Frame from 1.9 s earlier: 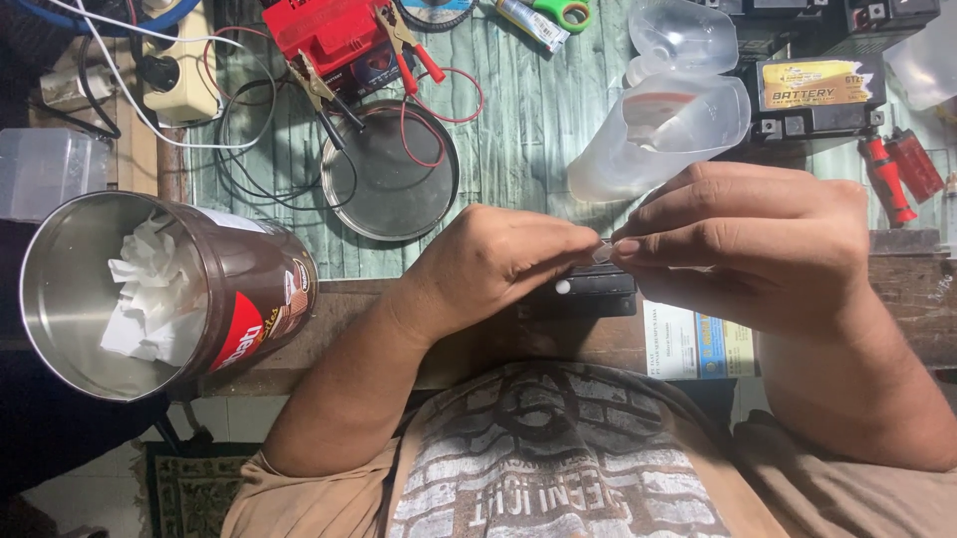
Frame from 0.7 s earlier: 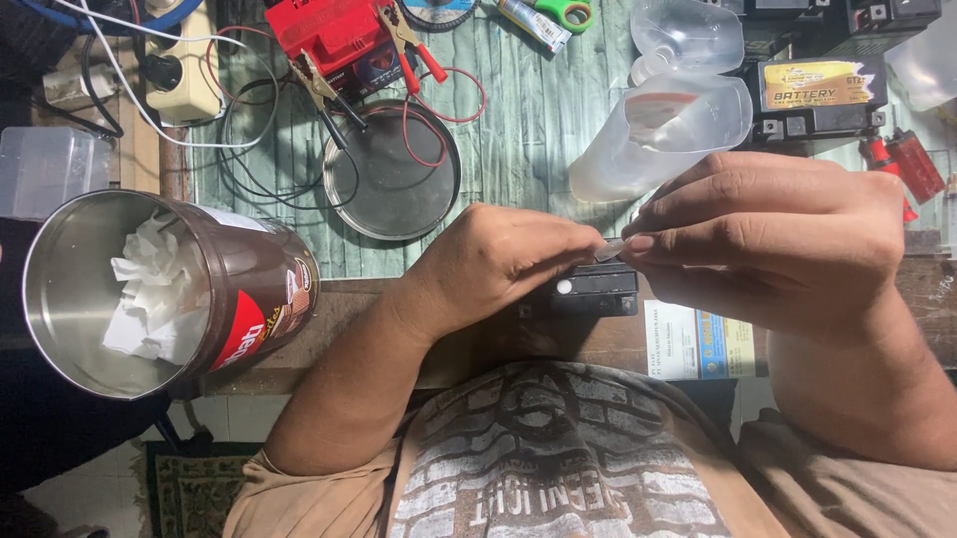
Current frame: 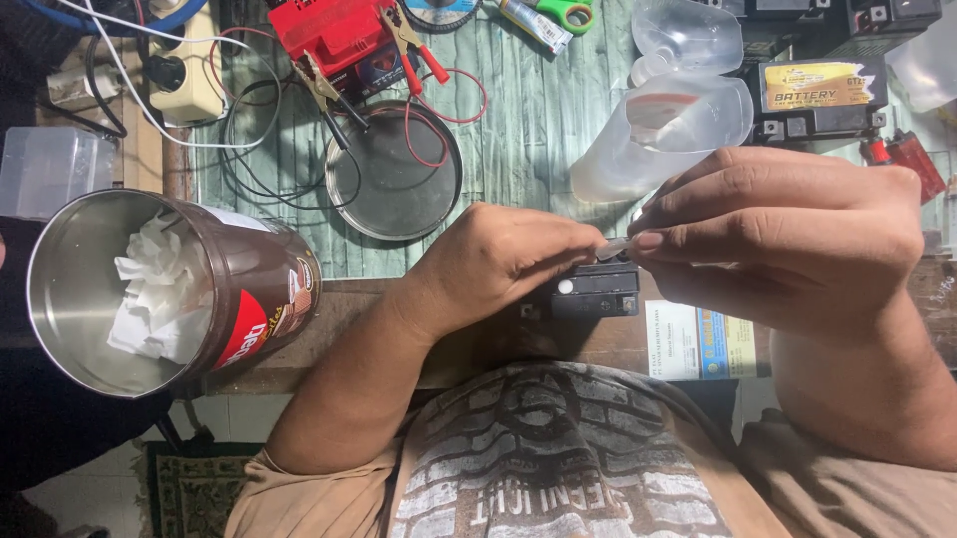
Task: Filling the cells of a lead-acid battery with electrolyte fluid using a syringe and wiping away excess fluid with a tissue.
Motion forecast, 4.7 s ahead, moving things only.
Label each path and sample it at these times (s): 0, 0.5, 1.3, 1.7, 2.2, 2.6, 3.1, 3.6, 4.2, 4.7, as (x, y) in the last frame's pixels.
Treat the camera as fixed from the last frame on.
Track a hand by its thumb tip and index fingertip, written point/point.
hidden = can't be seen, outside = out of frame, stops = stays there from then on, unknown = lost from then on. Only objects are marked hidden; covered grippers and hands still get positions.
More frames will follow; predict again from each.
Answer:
small clear plastic syringe: (613, 248) (616, 247) (620, 245) (621, 244) (621, 243) (621, 244) (707, 191) (788, 42) (767, 43) (755, 48)
left hand: (586, 264)/(601, 245) (585, 264)/(600, 245) (588, 264)/(601, 247) (588, 263)/(599, 249) (588, 263)/(599, 246) (589, 265)/(602, 246) (644, 238)/(663, 213) (763, 75)/(775, 59) (718, 74)/(730, 56) (716, 78)/(727, 58)
right hand: (631, 269)/(653, 244) (633, 268)/(654, 237) (643, 271)/(662, 235) (655, 273)/(671, 239) (649, 251)/(677, 240) (656, 247)/(682, 228) (851, 128)/(907, 134) (922, 30)/outside outside outside

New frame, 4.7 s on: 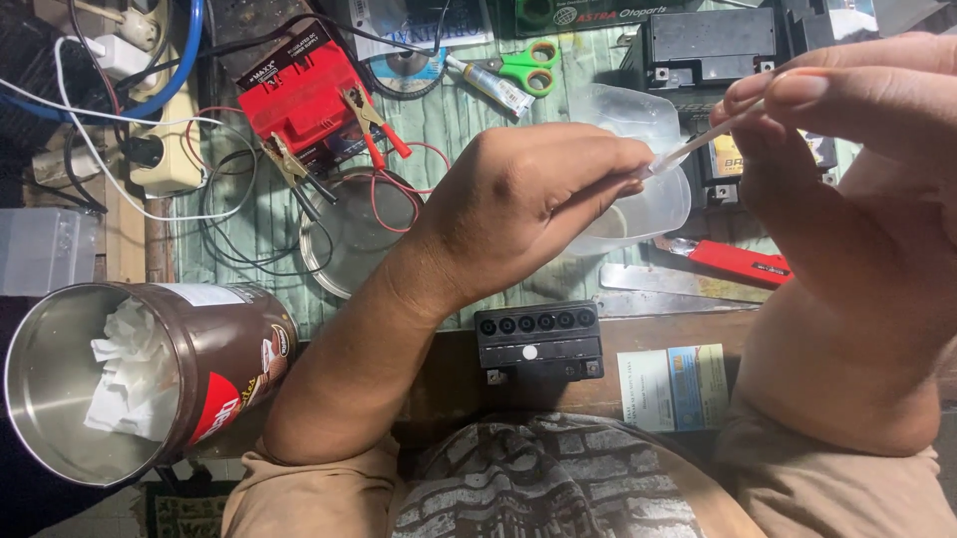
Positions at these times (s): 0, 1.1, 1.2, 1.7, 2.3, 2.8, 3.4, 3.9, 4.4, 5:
small clear plastic syringe: (670, 158) (663, 153) (663, 152) (659, 153) (653, 159) (654, 157) (663, 347) (560, 327) (556, 331) (549, 329)
left hand: (638, 183)/(646, 166) (633, 179)/(647, 163) (632, 179)/(648, 160) (632, 183)/(643, 158) (632, 180)/(625, 181) (636, 185)/(628, 179) (616, 351)/(634, 332) (543, 335)/(561, 316) (540, 333)/(549, 323) (540, 334)/(546, 326)
right hand: (753, 101)/(790, 92) (684, 111)/(725, 119) (683, 110)/(724, 117) (675, 116)/(702, 130) (652, 134)/(671, 135) (670, 157)/(686, 152) (691, 355)/(715, 343) (577, 337)/(587, 316) (572, 331)/(590, 327) (551, 344)/(569, 332)

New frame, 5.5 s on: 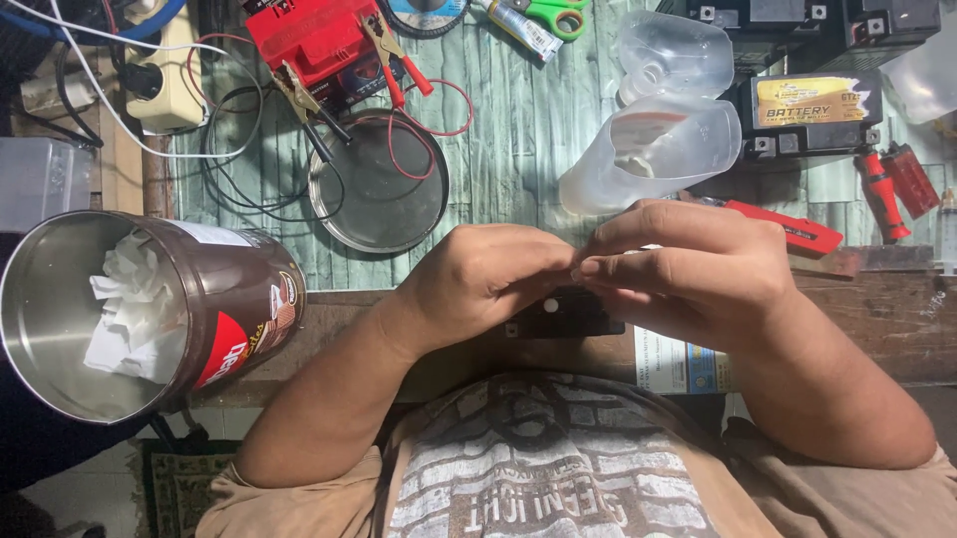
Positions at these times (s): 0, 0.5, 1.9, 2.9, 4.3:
right hand: (587, 290)/(594, 275) (596, 282)/(609, 276) (611, 304)/(598, 287) (621, 310)/(601, 289) (622, 299)/(617, 288)

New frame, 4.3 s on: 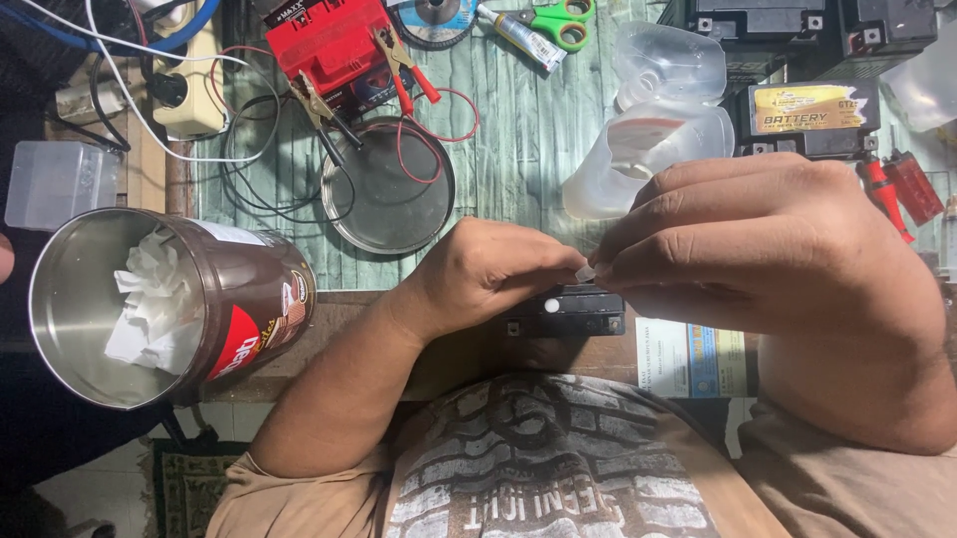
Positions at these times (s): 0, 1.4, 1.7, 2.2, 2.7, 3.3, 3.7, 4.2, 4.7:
right hand: (608, 289)/(605, 280) (613, 292)/(622, 283) (611, 294)/(623, 281) (602, 289)/(617, 279) (604, 281)/(631, 288) (611, 288)/(629, 280) (603, 282)/(630, 274) stops

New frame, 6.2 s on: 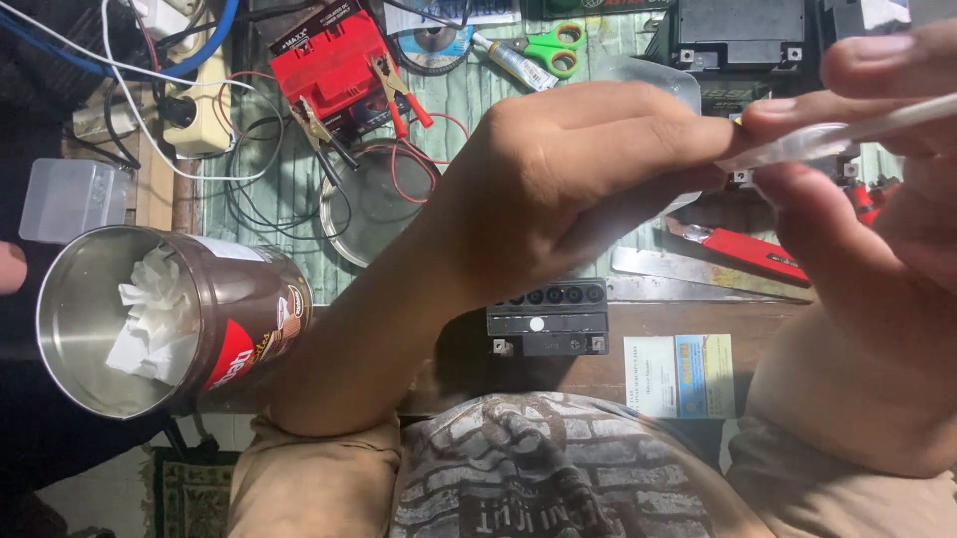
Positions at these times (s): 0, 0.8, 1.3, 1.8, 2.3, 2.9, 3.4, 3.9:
small clear plastic syringe: (808, 143) (711, 94) (708, 89) (707, 89) stops
left hand: (706, 185)/(735, 140) (665, 137)/(673, 100) (668, 135)/(677, 97) (667, 137)/(682, 94) (670, 135)/(683, 96) stops
right hand: (766, 172)/(818, 93) (678, 127)/outside (683, 129)/outside (682, 121)/outside (685, 113)/outside (689, 109)/outside (682, 104)/outside (677, 106)/(746, 9)

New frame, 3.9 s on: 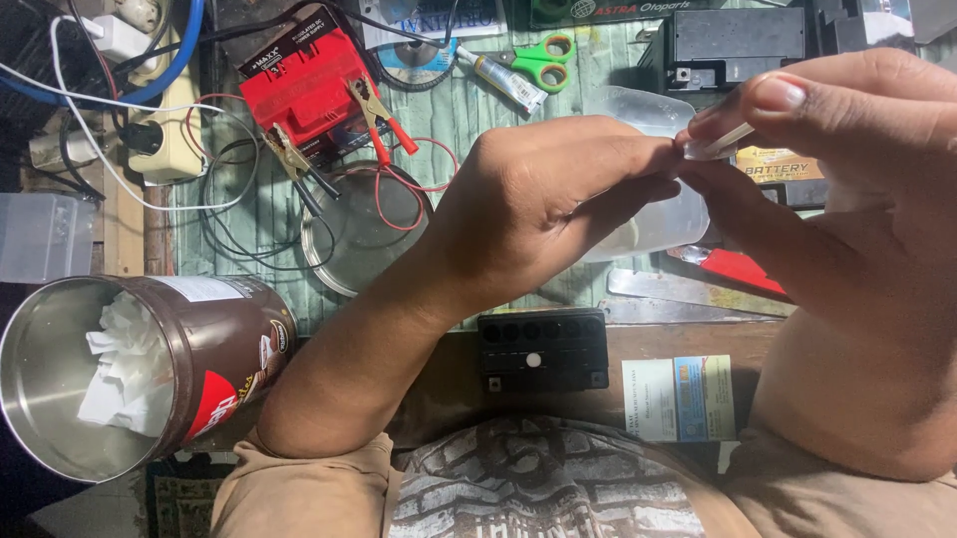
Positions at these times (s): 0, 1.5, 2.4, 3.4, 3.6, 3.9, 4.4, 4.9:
small clear plastic syringe: (703, 148) (816, 312) (572, 344) (559, 338) (558, 343) (549, 346) hidden hidden
left hand: (668, 194)/(681, 164) (684, 308)/(704, 296) (555, 367)/(569, 342) (553, 357)/(562, 336) (550, 363)/(558, 342) (550, 357)/(548, 346) (542, 352)/(549, 341) (544, 354)/(559, 334)
right hand: (676, 154)/(756, 70) (871, 281)/(778, 265) (601, 372)/(567, 354) (585, 365)/(564, 347) (591, 375)/(549, 353) (619, 355)/(556, 367) (571, 369)/(565, 364) (571, 377)/(543, 368)

